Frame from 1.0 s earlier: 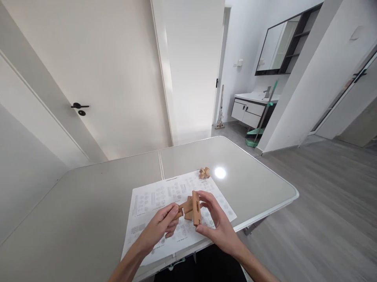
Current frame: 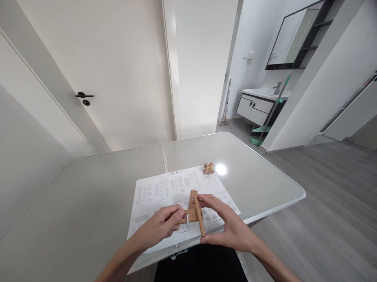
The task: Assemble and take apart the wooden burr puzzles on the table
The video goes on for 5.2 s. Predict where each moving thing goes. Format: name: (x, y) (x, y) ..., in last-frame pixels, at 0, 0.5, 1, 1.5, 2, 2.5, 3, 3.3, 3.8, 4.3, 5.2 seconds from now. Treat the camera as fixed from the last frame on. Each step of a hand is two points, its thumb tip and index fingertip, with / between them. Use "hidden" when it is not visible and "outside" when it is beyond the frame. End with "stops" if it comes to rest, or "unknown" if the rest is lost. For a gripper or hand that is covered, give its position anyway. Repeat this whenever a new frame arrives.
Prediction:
flat notched wooden puzzle piece: (189, 215) (196, 223) (194, 222) (192, 219) (181, 218) (170, 211) (176, 212) (178, 209) (189, 210) (195, 214) (203, 218)
flat notched wooden puzzle piece: (193, 201) (193, 201) (193, 201) (193, 201) (193, 201) (190, 201) (199, 199) (211, 198) (199, 204) (202, 205) (202, 211)
flat slotted wooden puzzle piece: (199, 215) (197, 226) (198, 226) (194, 222) (185, 220) (170, 208) (176, 206) (178, 203) (186, 202) (192, 206) (205, 214)
left hand: (187, 210)/(177, 225) (195, 217)/(187, 232) (194, 218)/(190, 234) (192, 215)/(187, 231) (183, 214)/(181, 229) (170, 210)/(175, 212) (175, 210)/(178, 208) (177, 206)/(180, 205) (191, 206)/(197, 209) (197, 209)/(204, 217) (201, 213)/(201, 198)
right hand: (200, 245)/(196, 196) (205, 250)/(189, 201) (206, 249)/(188, 202) (204, 245)/(187, 202) (195, 244)/(184, 196) (193, 213)/(190, 190) (202, 206)/(202, 191) (212, 197)/(205, 196) (206, 204)/(198, 205) (210, 201)/(208, 206) (212, 206)/(208, 212)

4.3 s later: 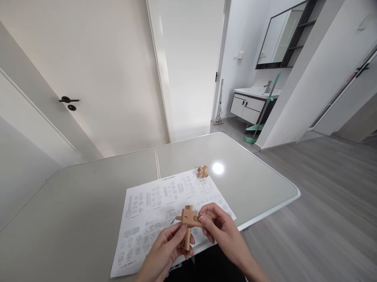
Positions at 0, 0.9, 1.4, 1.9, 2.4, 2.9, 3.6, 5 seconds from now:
flat notched wooden puzzle piece: (187, 230) (196, 233) (194, 227) (192, 214) (210, 188) (209, 185) (205, 183) (205, 183)
flat notched wooden puzzle piece: (194, 219) (194, 225) (193, 220) (191, 211) (210, 188) (208, 185) stops
flat slotted wooden puzzle piece: (184, 219) (198, 229) (196, 221) (192, 214) (210, 190) (208, 186) (204, 184) (204, 184)
left hand: (189, 224)/(197, 231) (193, 230)/(194, 208) (189, 231)/(187, 203) (180, 214)/(181, 204) (139, 216)/(139, 211) (130, 227)/(132, 226) (132, 224)/(133, 225) (131, 228)/(133, 227)
right hand: (202, 215)/(201, 218) (205, 220)/(201, 226) (202, 219)/(199, 222) (197, 215)/(198, 223) (213, 191)/(214, 196) (210, 191)/(214, 192) (203, 205)/(205, 209) (203, 168)/(203, 170)

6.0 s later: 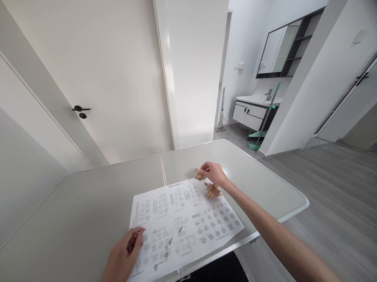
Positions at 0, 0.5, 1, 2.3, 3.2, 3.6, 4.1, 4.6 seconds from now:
small notched wooden block: (200, 174) (183, 208) (184, 223) (184, 243) (150, 215) stops
small notched wooden block: (199, 175) (180, 210) (182, 225) (178, 234) (177, 216) (169, 224) (159, 239) (144, 218)
small notched wooden block: (202, 175) (186, 210) (187, 223) (188, 230) (184, 212) (177, 221) (166, 240) (164, 218)
left hand: (143, 235)/(144, 234) (188, 215)/(184, 196) (185, 234)/(187, 208) (194, 259)/(189, 235) (180, 218)/(180, 227) (172, 224)/(171, 236) (161, 242)/(162, 251) (143, 227)/(139, 232)
right hand: (199, 171)/(200, 170) (181, 205)/(187, 198) (198, 231)/(191, 246) (194, 237)/(191, 234) (187, 219)/(187, 220) (180, 226)/(177, 232) (168, 250)/(172, 254) (168, 227)/(171, 230)

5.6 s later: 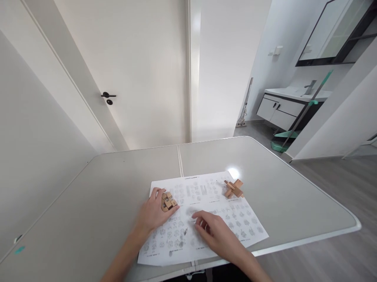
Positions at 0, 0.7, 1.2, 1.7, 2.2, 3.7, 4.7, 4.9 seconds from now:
flat notched wooden puzzle piece: (234, 189) (234, 189) (235, 186) (222, 199) (214, 209) (216, 212) (212, 217) (214, 223)
flat notched wooden puzzle piece: (234, 188) (234, 188) (236, 185) (224, 198) (215, 209) (214, 209) (216, 216) (217, 221)
flat slotted wooden puzzle piece: (233, 189) (233, 189) (234, 185) (222, 199) (212, 210) (215, 211) (207, 213) (207, 217)
small notched wooden block: (171, 200) (162, 188) stops
small notched wooden block: (167, 202) (158, 190) stops
small notched wooden block: (164, 204) (155, 192) stops
left hand: (176, 205)/(167, 193) (165, 189)/(154, 181) (156, 191)/(146, 183) (191, 202)/(190, 199) (209, 200)/(205, 211) (223, 234)/(219, 199) (217, 238)/(218, 201) (217, 243)/(220, 206)
right hand: (197, 225)/(193, 223) (228, 218)/(223, 222) (245, 191)/(247, 201) (236, 201)/(241, 216) (227, 209)/(228, 223) (227, 209)/(221, 213) (231, 226)/(222, 217) (232, 226)/(222, 223)

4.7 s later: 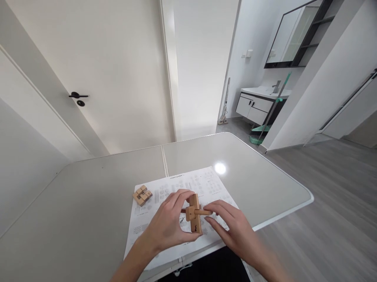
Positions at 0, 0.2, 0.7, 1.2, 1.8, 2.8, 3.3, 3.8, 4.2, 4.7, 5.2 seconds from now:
flat notched wooden puzzle piece: (195, 215) (197, 219) (200, 224) (203, 227) (206, 227) (192, 213) (198, 217) (201, 224) (196, 219) (202, 227) (194, 215)
flat notched wooden puzzle piece: (197, 212) (199, 217) (202, 222) (207, 217) (205, 213) (203, 206) (210, 208) stops
flat slotted wooden puzzle piece: (190, 211) (190, 215) (192, 221) (194, 217) (197, 221) (189, 206) (196, 211) (197, 206) (200, 201) (206, 189) (208, 194)
left hand: (199, 234)/(199, 198) (199, 239)/(200, 202) (202, 245)/(203, 205) (210, 254)/(204, 206) (216, 251)/(203, 208) (199, 226)/(189, 194) (206, 236)/(197, 202) (211, 248)/(202, 211) (206, 235)/(199, 196) (204, 222)/(213, 209) (200, 215)/(191, 225)
right hand: (210, 220)/(203, 213) (211, 219)/(203, 218) (215, 224)/(208, 222) (217, 220)/(213, 219) (213, 228)/(204, 221) (207, 210)/(206, 207) (209, 212)/(202, 206) (207, 206)/(203, 206) (205, 203)/(203, 206) (212, 191)/(212, 195) (216, 195)/(213, 200)

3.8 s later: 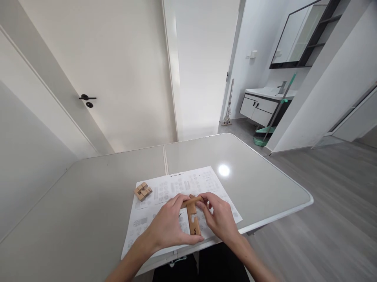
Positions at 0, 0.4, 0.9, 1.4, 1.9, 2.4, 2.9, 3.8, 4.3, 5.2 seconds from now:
flat notched wooden puzzle piece: (193, 217) (190, 213) (194, 220) (188, 210) (198, 215) (198, 211) (199, 211) (164, 189) stops
flat notched wooden puzzle piece: (203, 203) (203, 203) (203, 203) (203, 203) (203, 203) (201, 202) (201, 203) (165, 184) (163, 186) (161, 184)
flat slotted wooden puzzle piece: (191, 201) (195, 197) (201, 186) (203, 191) (201, 193) (199, 193) (200, 196) (167, 179) (161, 181) (161, 180)
left hand: (202, 240)/(196, 206) (199, 228)/(194, 192) (197, 216)/(206, 205) (195, 210)/(186, 220) (203, 211)/(198, 216) (197, 208)/(197, 201) (196, 209)/(197, 200) (168, 178)/(166, 175) (168, 189)/(168, 176) (164, 191)/(168, 182)
right hand: (201, 201)/(198, 202) (199, 199)/(198, 202) (207, 188)/(208, 193) (212, 193)/(209, 198) (212, 195)/(208, 193) (210, 196)/(205, 194) (210, 197)/(205, 195) (210, 198)/(209, 192) (210, 198)/(208, 194) (210, 198)/(208, 196)

